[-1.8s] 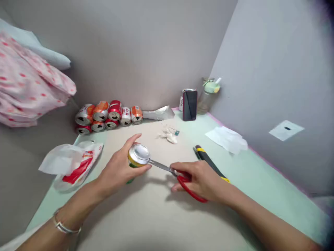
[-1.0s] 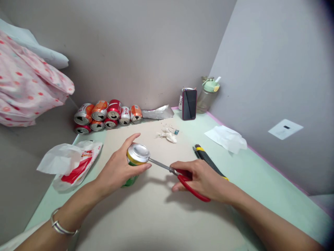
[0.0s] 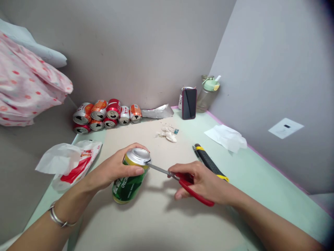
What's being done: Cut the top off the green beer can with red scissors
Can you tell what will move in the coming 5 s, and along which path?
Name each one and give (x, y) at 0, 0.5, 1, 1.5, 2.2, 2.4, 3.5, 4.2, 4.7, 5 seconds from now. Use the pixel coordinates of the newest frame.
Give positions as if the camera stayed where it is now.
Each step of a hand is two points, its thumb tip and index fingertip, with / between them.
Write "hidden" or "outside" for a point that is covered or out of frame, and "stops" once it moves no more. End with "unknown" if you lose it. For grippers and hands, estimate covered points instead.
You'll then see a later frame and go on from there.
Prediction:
green beer can: (130, 176) (132, 171) (131, 169) (131, 171) (133, 168) (136, 158) (137, 156) (133, 167) (132, 167) (133, 172)
left hand: (147, 170)/(148, 156) (147, 165)/(146, 152) (148, 165)/(145, 150) (148, 170)/(146, 154) (149, 166)/(145, 152) (148, 161)/(142, 147) (145, 159)/(141, 144) (150, 163)/(144, 148) (151, 166)/(145, 149) (151, 175)/(148, 155)
right hand: (170, 199)/(174, 185) (169, 189)/(175, 178) (170, 192)/(173, 178) (170, 195)/(173, 180) (168, 189)/(180, 186) (167, 185)/(176, 178) (168, 184)/(176, 177) (171, 191)/(179, 182) (171, 191)/(176, 178) (172, 200)/(178, 185)

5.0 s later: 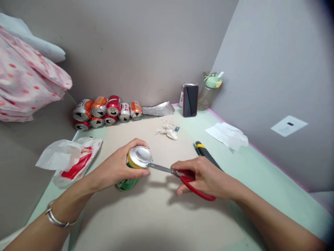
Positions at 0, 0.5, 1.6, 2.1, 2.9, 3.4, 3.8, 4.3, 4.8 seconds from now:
green beer can: (134, 168) (135, 163) (135, 159) (134, 163) stops
red-handled scissors: (181, 176) (179, 176) (176, 170) stops
left hand: (151, 172)/(149, 152) (149, 164)/(146, 149) (150, 158)/(144, 144) (150, 162)/(146, 147) stops
right hand: (173, 196)/(179, 181) (168, 188)/(177, 181) (168, 184)/(172, 170) (168, 185)/(171, 172) stops

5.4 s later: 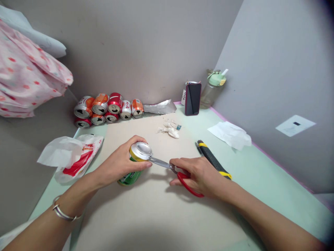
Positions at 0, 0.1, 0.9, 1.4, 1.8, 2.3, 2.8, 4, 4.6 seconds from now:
green beer can: (135, 163) (135, 163) (135, 163) (135, 164) (135, 164) (135, 164) (135, 164) (134, 164) (143, 136)
red-handled scissors: (177, 171) (177, 171) (177, 171) (177, 171) (177, 171) (177, 171) (177, 172) (177, 172) (184, 160)
left hand: (152, 162)/(148, 146) (153, 162)/(148, 146) (152, 163)/(148, 147) (153, 163)/(148, 148) (153, 163)/(148, 147) (153, 162)/(148, 147) (153, 162)/(148, 147) (153, 163)/(148, 148) (130, 129)/(134, 130)
right hand: (169, 183)/(172, 170) (169, 183)/(172, 171) (169, 183)/(173, 171) (169, 184)/(173, 172) (169, 183)/(173, 171) (169, 184)/(173, 171) (169, 183)/(172, 171) (169, 184)/(172, 172) (172, 163)/(175, 162)

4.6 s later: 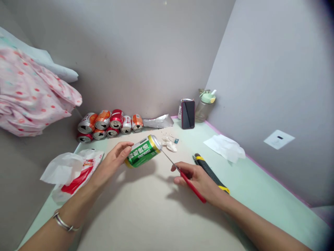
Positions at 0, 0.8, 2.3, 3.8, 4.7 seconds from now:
left hand: (131, 145)/(135, 145) (135, 146)/(142, 150) (132, 144)/(139, 147) (135, 147)/(139, 148) (136, 147)/(138, 150)
right hand: (171, 178)/(173, 176) (173, 185)/(172, 183) (173, 187)/(171, 184) (171, 185)/(174, 183) (172, 183)/(176, 184)

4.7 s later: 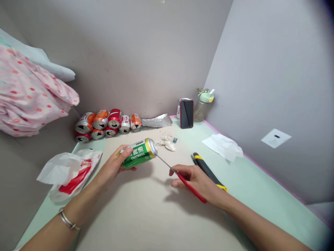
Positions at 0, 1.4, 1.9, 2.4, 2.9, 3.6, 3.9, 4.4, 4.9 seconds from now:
red-handled scissors: (180, 177) (179, 175) (181, 177) (182, 178) (181, 180) (179, 179) (180, 179) (183, 179) (191, 185)
left hand: (134, 147)/(137, 149) (132, 147)/(128, 142) (128, 144)/(133, 145) (134, 146)/(138, 149) (131, 149)/(125, 142) (125, 142)/(133, 145) (127, 143)/(134, 146) (125, 143)/(133, 143) (124, 154)/(131, 141)
right hand: (169, 182)/(174, 183) (169, 181)/(174, 181) (173, 185)/(172, 183) (172, 183)/(172, 184) (169, 185)/(173, 188) (173, 187)/(170, 185) (173, 187)/(170, 186) (182, 177)/(171, 189) (192, 162)/(180, 202)

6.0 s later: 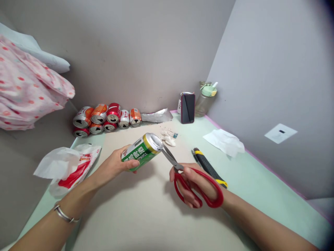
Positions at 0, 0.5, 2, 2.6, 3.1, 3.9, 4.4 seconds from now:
green beer can: (141, 151) (141, 152) (137, 148) (141, 150) (132, 172) (136, 156) (128, 174)
red-handled scissors: (187, 174) (187, 173) (181, 174) (182, 172) (175, 185) (175, 176) (176, 181)
left hand: (141, 161)/(140, 159) (138, 161)/(140, 159) (135, 148)/(133, 148) (137, 149)/(138, 154) (132, 165)/(145, 153) (148, 163)/(140, 149) (141, 173)/(143, 164)
right hand: (183, 165)/(171, 183) (183, 163)/(173, 183) (172, 178)/(174, 180) (173, 177)/(174, 178) (165, 199)/(172, 191) (166, 184)/(173, 178) (167, 192)/(173, 187)

